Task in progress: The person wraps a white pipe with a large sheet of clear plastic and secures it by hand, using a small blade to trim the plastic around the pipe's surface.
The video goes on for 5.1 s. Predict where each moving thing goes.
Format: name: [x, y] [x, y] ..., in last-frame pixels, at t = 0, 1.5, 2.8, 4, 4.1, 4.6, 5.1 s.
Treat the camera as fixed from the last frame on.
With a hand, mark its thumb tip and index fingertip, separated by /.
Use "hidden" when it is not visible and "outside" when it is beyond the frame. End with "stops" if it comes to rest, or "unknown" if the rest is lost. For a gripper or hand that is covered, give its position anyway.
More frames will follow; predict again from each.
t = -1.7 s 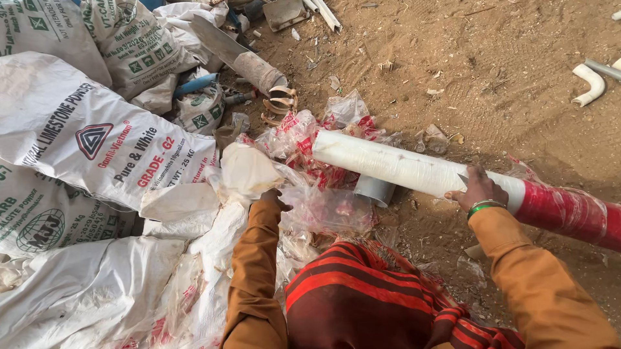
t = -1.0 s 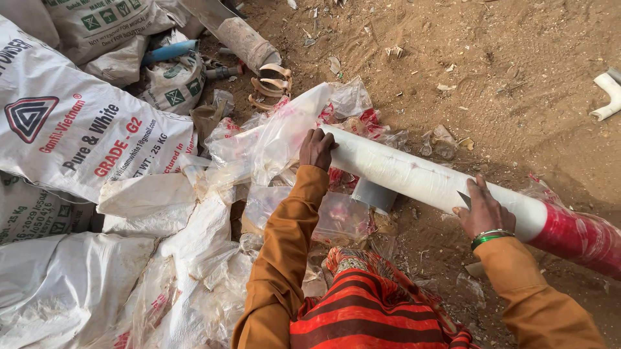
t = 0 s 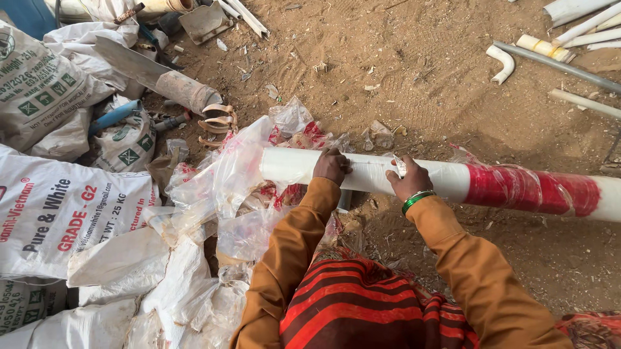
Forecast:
long white pipe with red band: [441, 180] [440, 183] [417, 178] [352, 177] [335, 181] [346, 184] [350, 180]
small knife: [399, 166] [375, 170] [336, 165] [299, 149] [275, 152] [288, 152] [295, 149]
left hand: [349, 172]/[347, 167] [350, 190]/[350, 168] [319, 186]/[315, 183] [274, 169]/[262, 166] [276, 168]/[263, 166] [277, 165]/[263, 163] [279, 162]/[264, 160]
right hand: [386, 175]/[397, 161] [364, 189]/[373, 163] [330, 173]/[332, 163] [295, 153]/[298, 148] [271, 154]/[275, 150] [285, 152]/[291, 148] [295, 149]/[299, 145]

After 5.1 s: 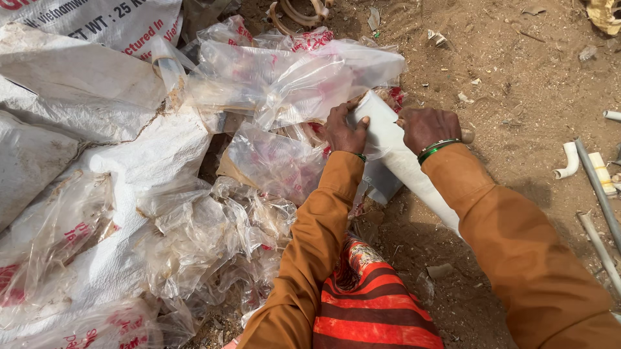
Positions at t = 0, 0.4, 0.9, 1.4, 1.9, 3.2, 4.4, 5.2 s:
long white pipe with red band: [432, 194] [454, 209] [486, 234] [505, 250] [503, 248] [505, 259] [514, 249] [516, 253]
small knife: [402, 122] [459, 187] [482, 208] [484, 209] [450, 195] [459, 225] [447, 198] [473, 207]
left hand: [368, 120]/[355, 105] [368, 126]/[358, 108] [433, 194]/[439, 185] [430, 195]/[434, 190] [421, 200]/[430, 193] [431, 208]/[433, 204] [430, 205]/[430, 203] [424, 201]/[435, 195]
right hand: [404, 122]/[406, 121] [463, 191]/[460, 190] [481, 213]/[480, 207] [481, 214]/[481, 211] [464, 199]/[452, 194] [471, 234]/[468, 229] [459, 208]/[458, 201] [462, 206]/[477, 198]

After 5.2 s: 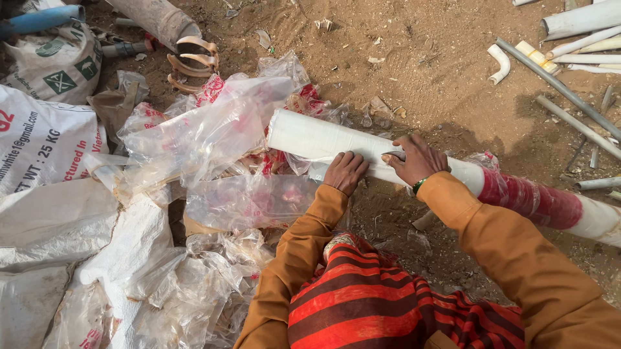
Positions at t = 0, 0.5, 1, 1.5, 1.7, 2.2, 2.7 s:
long white pipe with red band: [451, 174] [452, 180] [456, 189] [448, 184] [446, 184] [431, 185] [365, 163]
small knife: [396, 154] [390, 146] [368, 172] [355, 176] [353, 180] [369, 169] [314, 131]
left hand: [358, 169]/[364, 159] [362, 172]/[364, 166] [336, 169]/[344, 153] [340, 177]/[345, 169] [338, 178]/[343, 171] [291, 155]/[258, 150] [300, 124]/[278, 121]
right hand: [385, 159]/[397, 144] [375, 160]/[386, 147] [370, 185]/[362, 159] [361, 183]/[359, 178] [363, 188]/[356, 177] [370, 166]/[378, 167] [313, 132]/[316, 126]

